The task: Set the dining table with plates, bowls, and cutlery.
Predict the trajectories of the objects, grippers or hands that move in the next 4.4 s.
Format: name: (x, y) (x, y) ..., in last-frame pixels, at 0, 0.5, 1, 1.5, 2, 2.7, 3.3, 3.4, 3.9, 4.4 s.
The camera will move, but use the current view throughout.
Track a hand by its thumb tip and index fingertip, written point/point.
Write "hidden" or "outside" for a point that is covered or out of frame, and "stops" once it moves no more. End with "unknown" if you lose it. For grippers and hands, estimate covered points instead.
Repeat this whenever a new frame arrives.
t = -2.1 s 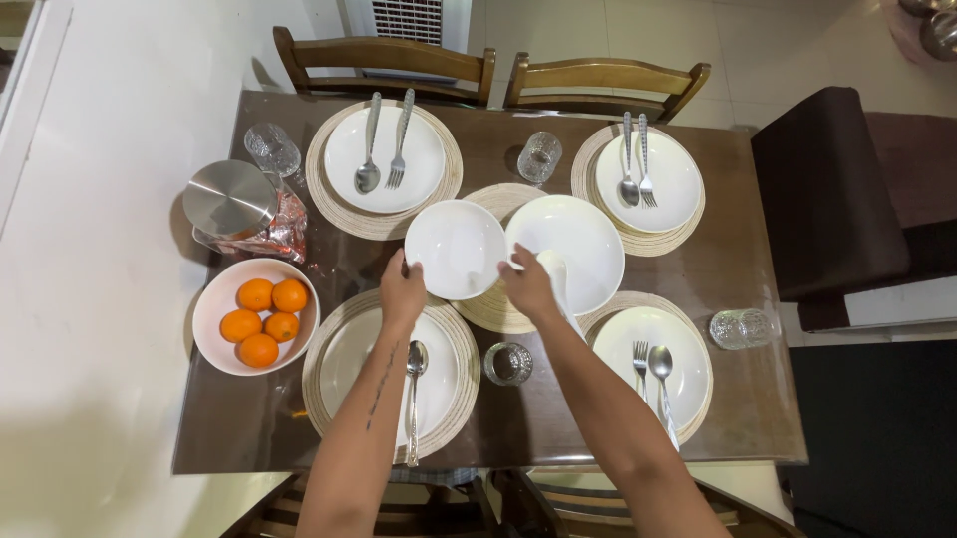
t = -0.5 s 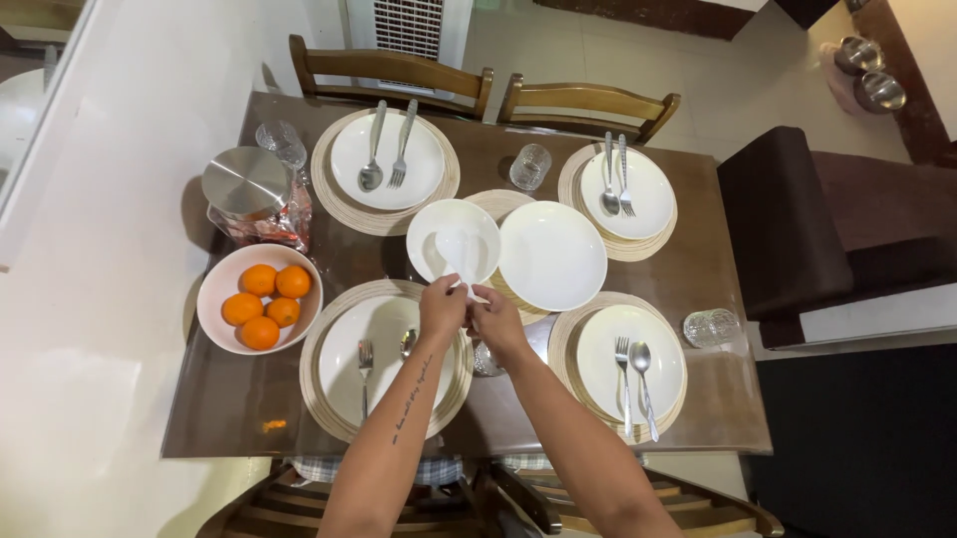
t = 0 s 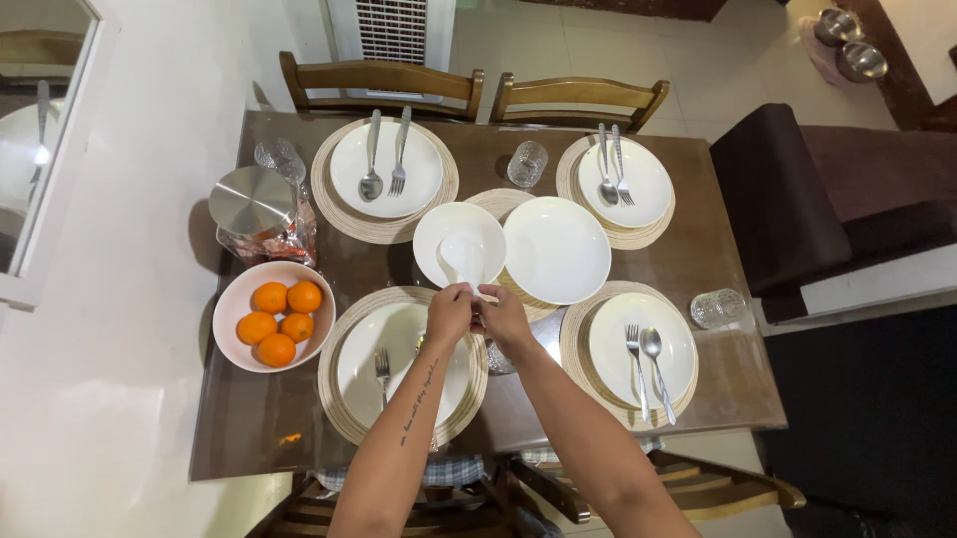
left hand: (468, 288)/(473, 288) (513, 304)/(506, 289) (824, 534)/(816, 507) outside outside outside unknown
right hand: (476, 296)/(478, 288) (539, 318)/(544, 306) outside outside outside outside unknown

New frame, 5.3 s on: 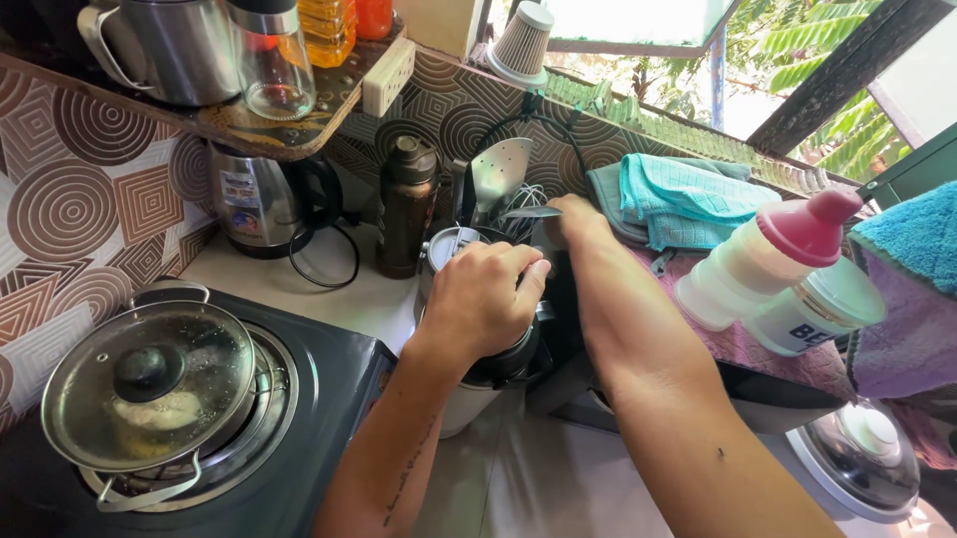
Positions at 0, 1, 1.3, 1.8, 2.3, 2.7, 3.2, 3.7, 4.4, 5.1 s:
white rice paddle: (532, 214) (673, 217) (890, 372) outside outside outside hidden hidden hidden hidden
left hand: (543, 268)/(538, 265) (629, 293)/(625, 273) (807, 399)/(802, 360) outside outside outside unknown
right hand: (551, 225)/(550, 223) (744, 171)/(757, 172) outside outside outside outside unknown

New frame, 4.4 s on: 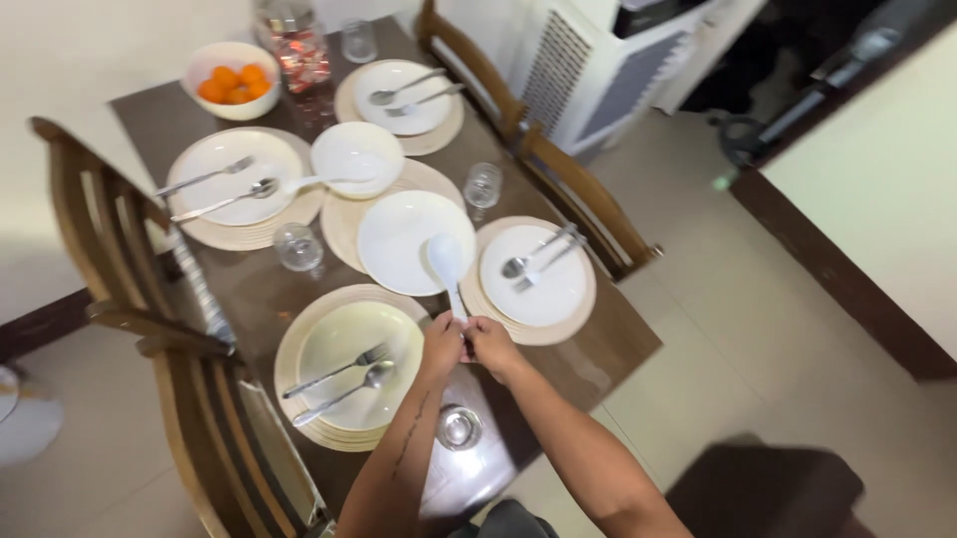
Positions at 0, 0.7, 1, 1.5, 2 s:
white rice paddle: (449, 275) (429, 270) (422, 261) (423, 260) (437, 270)
left hand: (458, 321)/(464, 313) (422, 310)/(426, 308) (408, 294)/(394, 289) (398, 301)/(391, 289) (456, 327)/(428, 311)
right hand: (463, 324)/(457, 332) (430, 314)/(423, 321) (434, 316)/(425, 317) (465, 310)/(456, 309) (550, 278)/(549, 261)

